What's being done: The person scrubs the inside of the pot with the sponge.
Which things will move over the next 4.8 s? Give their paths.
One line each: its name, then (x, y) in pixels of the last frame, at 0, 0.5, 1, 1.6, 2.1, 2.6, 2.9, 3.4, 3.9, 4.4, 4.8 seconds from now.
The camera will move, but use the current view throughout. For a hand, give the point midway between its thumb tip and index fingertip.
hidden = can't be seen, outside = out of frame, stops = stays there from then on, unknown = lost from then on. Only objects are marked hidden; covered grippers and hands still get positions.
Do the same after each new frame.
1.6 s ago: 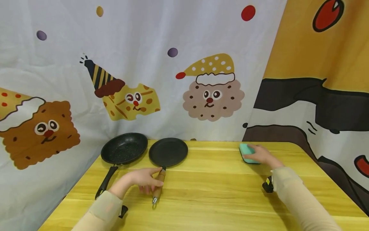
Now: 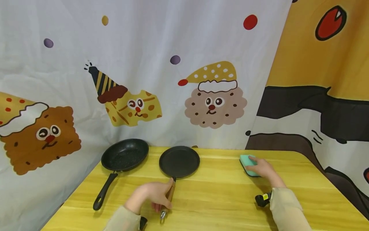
flat black pan with wooden handle: (179, 162) (184, 162) (187, 162) stops
mint green sponge: (250, 166) (249, 165) (247, 162) (237, 158) (226, 153) (211, 156) (206, 161) (202, 164) (200, 166) (196, 168) (192, 169)
left hand: (174, 193) (181, 193) (186, 193) stops
right hand: (249, 161) (249, 162) (247, 159) (238, 154) (225, 151) (211, 155) (205, 162) (201, 167) (199, 169) (196, 171) (192, 173)

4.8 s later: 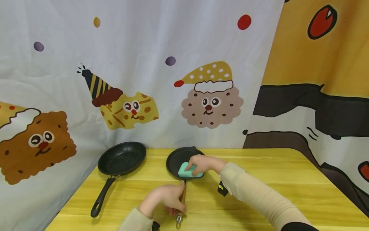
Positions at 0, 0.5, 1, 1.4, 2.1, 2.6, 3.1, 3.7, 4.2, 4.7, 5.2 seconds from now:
mint green sponge: (190, 171) (185, 171) (182, 170) (180, 169) (175, 166) (174, 164) (173, 162) (173, 159) (176, 155) (184, 153) (192, 157)
right hand: (190, 174) (184, 175) (181, 176) (178, 174) (173, 170) (173, 169) (172, 166) (171, 164) (174, 159) (183, 156) (191, 158)

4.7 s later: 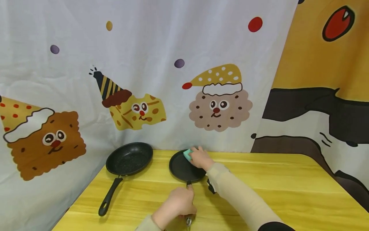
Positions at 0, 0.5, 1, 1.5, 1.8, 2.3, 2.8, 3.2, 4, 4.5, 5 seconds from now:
mint green sponge: (190, 155) (199, 159) (206, 163) (208, 169) (205, 171) (199, 174) (187, 172) (182, 168) (182, 159) (192, 159) (196, 165)
right hand: (190, 158) (198, 161) (206, 162) (203, 170) (202, 171) (198, 177) (184, 175) (180, 172) (182, 161) (192, 160) (195, 167)

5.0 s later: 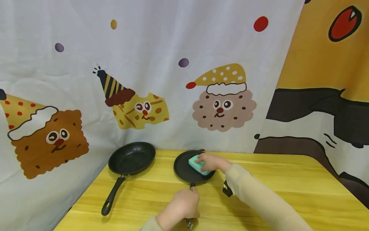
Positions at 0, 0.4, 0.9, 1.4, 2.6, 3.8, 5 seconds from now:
mint green sponge: (199, 165) (195, 169) (187, 170) (181, 168) (194, 164) (212, 156) (217, 157)
right hand: (198, 167) (193, 173) (186, 175) (179, 170) (193, 166) (216, 155) (221, 155)

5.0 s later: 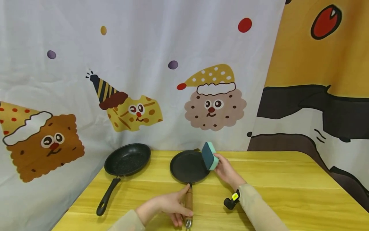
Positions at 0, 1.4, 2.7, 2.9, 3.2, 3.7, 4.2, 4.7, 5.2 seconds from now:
flat black pan with wooden handle: (190, 167) (232, 167) (239, 165) stops
mint green sponge: (210, 156) (255, 157) (262, 154) (263, 153) (256, 152) (223, 138) (187, 144) (172, 148) (163, 151)
left hand: (192, 199) (240, 201) (251, 197) (244, 193) (212, 196) (140, 184) (107, 176) (111, 182) (115, 187)
right hand: (214, 154) (260, 155) (267, 153) (269, 152) (262, 151) (227, 134) (190, 140) (175, 144) (166, 148)

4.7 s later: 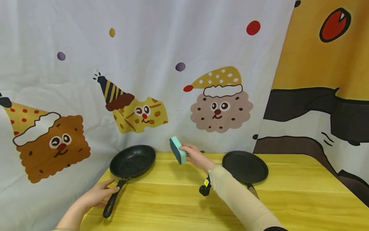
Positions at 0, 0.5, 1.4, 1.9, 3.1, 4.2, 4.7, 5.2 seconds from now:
black frying pan with black handle: (133, 162) (133, 163) (145, 172) (145, 171) (161, 172) (185, 167) stops
mint green sponge: (178, 150) (168, 153) (168, 156) (168, 156) (185, 157) (207, 154) (207, 152) (201, 152)
left hand: (117, 184) (121, 189) (135, 204) (135, 205) (153, 204) (182, 196) (185, 194) (186, 195)
right hand: (181, 146) (171, 149) (170, 153) (171, 153) (188, 155) (211, 152) (211, 150) (204, 148)

